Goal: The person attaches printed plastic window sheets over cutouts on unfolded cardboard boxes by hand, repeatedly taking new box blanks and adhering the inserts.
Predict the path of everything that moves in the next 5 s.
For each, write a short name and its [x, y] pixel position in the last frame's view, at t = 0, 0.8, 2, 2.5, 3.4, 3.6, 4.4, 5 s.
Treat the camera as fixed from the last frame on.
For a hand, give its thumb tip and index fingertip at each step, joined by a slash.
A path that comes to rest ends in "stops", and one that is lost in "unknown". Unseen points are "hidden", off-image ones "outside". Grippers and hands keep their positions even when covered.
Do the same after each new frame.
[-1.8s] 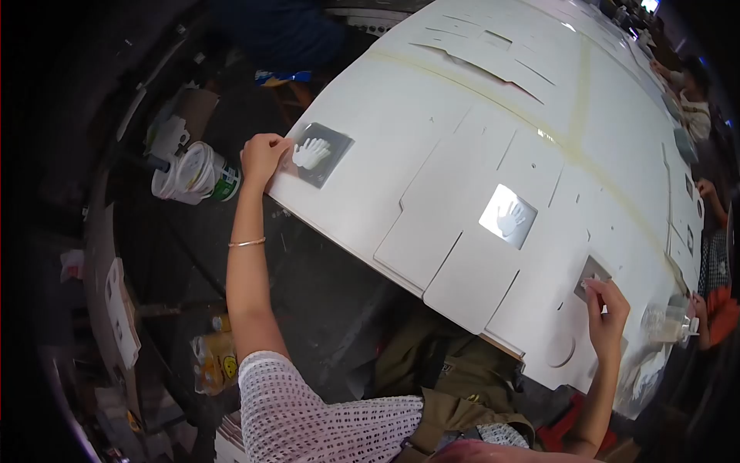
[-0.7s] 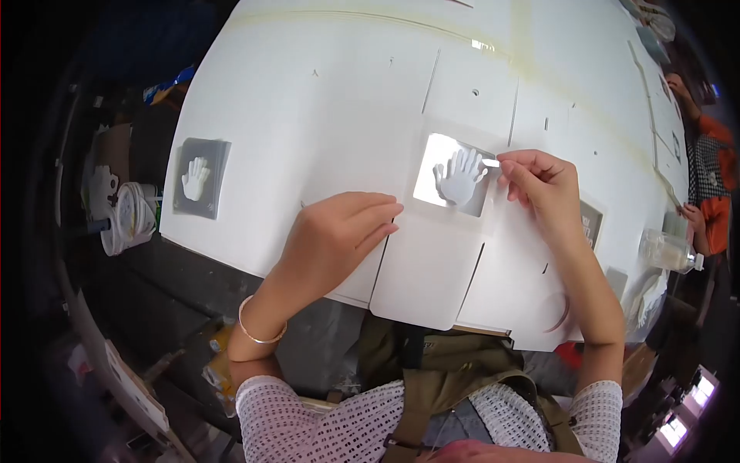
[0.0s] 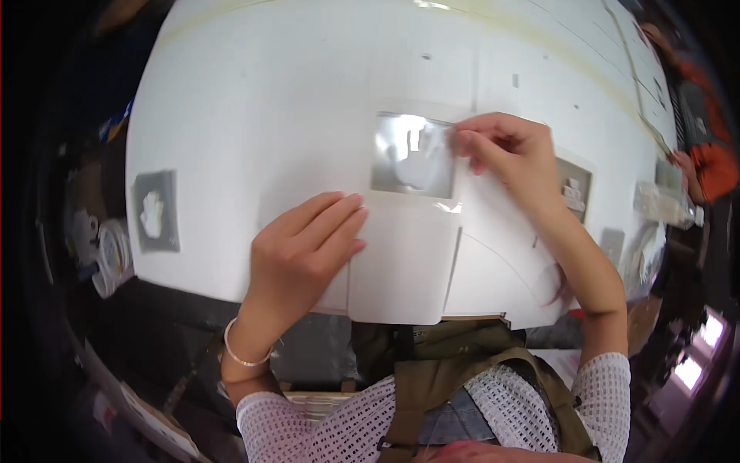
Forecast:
white die-cut box blank: outside outside [506, 124] [468, 200] [480, 189] stops
clear Christmas text sheet: hidden hidden hidden [620, 282] [611, 262] [609, 258] [609, 265] [619, 264]
left hand: [356, 241]/[362, 215] [309, 91]/[323, 77] [205, 129]/[225, 105] [251, 182]/[246, 156] unknown
right hand: [469, 135]/[459, 130] [588, 146]/[587, 126] [646, 245]/[643, 222] [570, 314]/[591, 281] unknown

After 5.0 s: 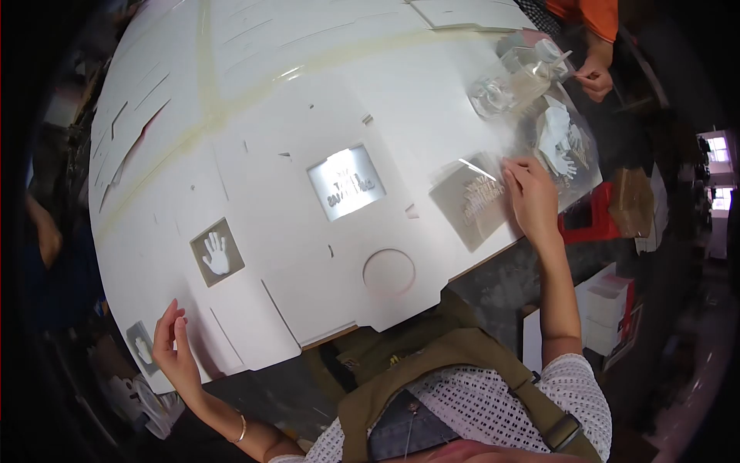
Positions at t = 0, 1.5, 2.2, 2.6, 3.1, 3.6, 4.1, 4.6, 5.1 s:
clear Christmas text sheet: [481, 192] [347, 185] [346, 185] [346, 185] [346, 183] [348, 183] [342, 182] [435, 173] [579, 158]
left hand: [178, 319]/[174, 301] [317, 273]/[324, 238] [263, 278]/[261, 246] [144, 343]/[136, 332] [342, 301]/[340, 255] [344, 299]/[341, 252] [344, 294]/[342, 252] [344, 300]/[346, 256] [346, 301]/[353, 260]
right hand: [512, 171]/[512, 164] [373, 158]/[373, 155] [383, 147]/[376, 127] [381, 142]/[368, 130] [357, 133]/[361, 129] [363, 138]/[364, 135] [362, 139]/[364, 133] [500, 156]/[501, 151] [608, 172]/[606, 168]

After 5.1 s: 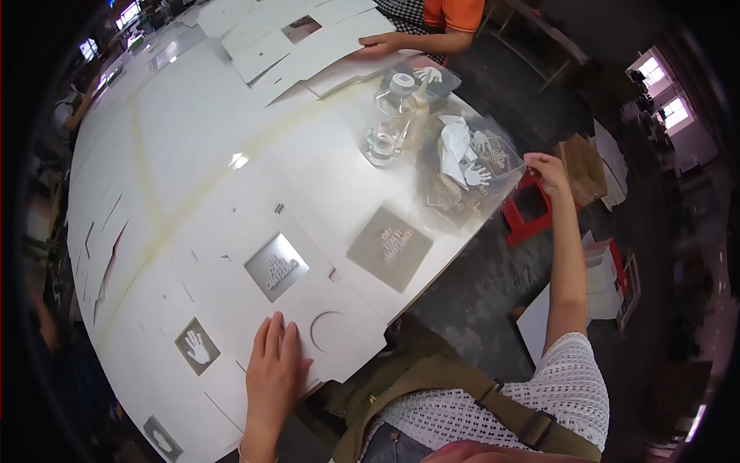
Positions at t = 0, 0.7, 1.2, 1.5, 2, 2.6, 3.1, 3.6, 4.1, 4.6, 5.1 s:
clear handprint window sheet: [162, 440] [164, 436] [159, 447] [156, 454] [184, 379] [199, 348] stops
left hand: [303, 364]/[294, 329] [158, 440]/[154, 448] unknown
right hand: [528, 159]/[525, 156] [347, 184]/[345, 177] unknown

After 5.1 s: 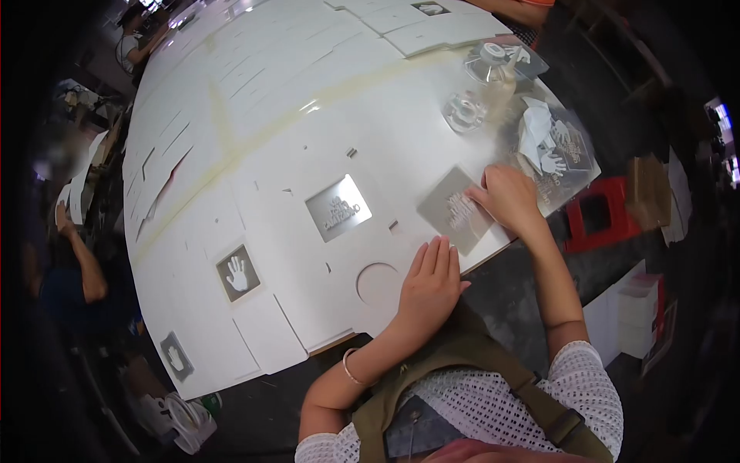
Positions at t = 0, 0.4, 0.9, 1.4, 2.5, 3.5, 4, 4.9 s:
clear Christmas text sheet: [458, 210] [461, 209] [456, 206] [490, 178] [339, 211] stops
white die-cut box blank: [156, 171] [156, 171] [156, 171] [156, 171] [156, 171] [156, 171] [160, 172] [268, 253]
left hand: [465, 287]/[455, 251] [459, 283]/[449, 250] [456, 286]/[448, 248] [457, 291]/[449, 249] [322, 293]/[317, 258] [205, 231]/[213, 216] [155, 184]/[158, 177] [140, 302]/[151, 295]
right hand: [476, 193]/[494, 187] [481, 186]/[486, 186] [476, 186]/[481, 186] [513, 169]/[510, 169] [360, 191]/[360, 189] [374, 172]/[363, 165] [392, 148]/[388, 145] [432, 203]/[423, 151]

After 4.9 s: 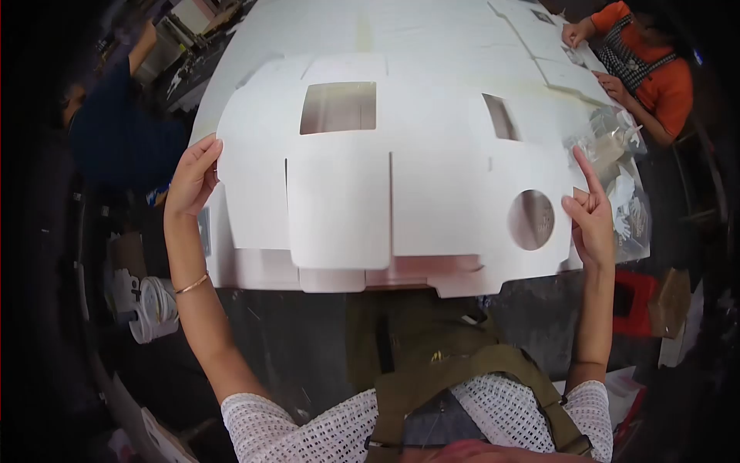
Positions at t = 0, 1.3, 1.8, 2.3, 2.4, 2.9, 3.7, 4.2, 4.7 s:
white die-cut box blank: [393, 168] [389, 198] stops
clear Christmas text sheet: [553, 207] [553, 207] [546, 228] [555, 218] [578, 213] [467, 170] [462, 167] stops
left hand: [217, 143]/[233, 144] [245, 204]/[243, 194] [212, 205]/[214, 197] [279, 182]/[284, 169] [298, 180]/[305, 168] [412, 227]/[429, 202] [420, 223]/[432, 200] [318, 213]/[319, 190] [191, 241]/[182, 246]
right hand: [563, 197]/[565, 158] [540, 214]/[539, 202] [560, 222]/[575, 219] [581, 210]/[580, 208] [595, 203]/[591, 197] [491, 166]/[489, 163] [487, 170]/[485, 162] [512, 148]/[511, 137] [520, 147]/[515, 144]

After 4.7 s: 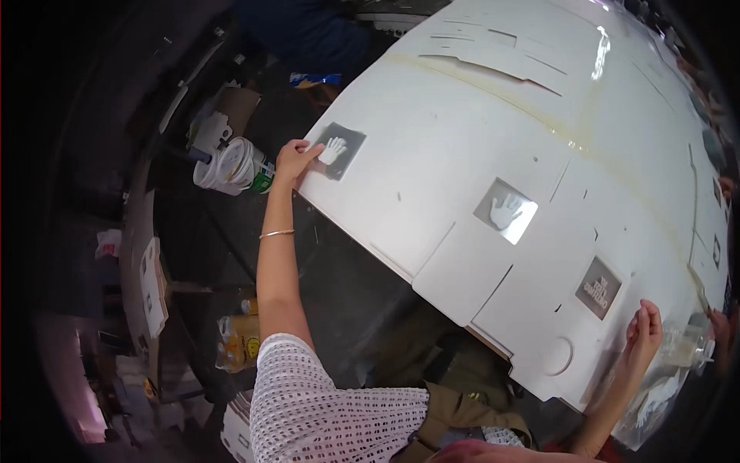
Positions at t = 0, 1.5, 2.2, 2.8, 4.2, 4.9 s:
clear handprint window sheet: [333, 150] [510, 212] [507, 217] [505, 215] hidden [500, 202]
white die-cut box blank: [495, 56] hidden hidden hidden [561, 165] [506, 246]
left hand: [323, 149]/[308, 146] [439, 209]/[446, 186] [449, 238]/[463, 218] [451, 240]/[467, 218] [450, 56]/[475, 51] [419, 162]/[420, 154]
right hand: [645, 309]/[644, 302] [547, 207]/[544, 204] [541, 211]/[539, 207] [540, 215]/[540, 207] [686, 310]/[668, 278] [584, 374]/[592, 360]

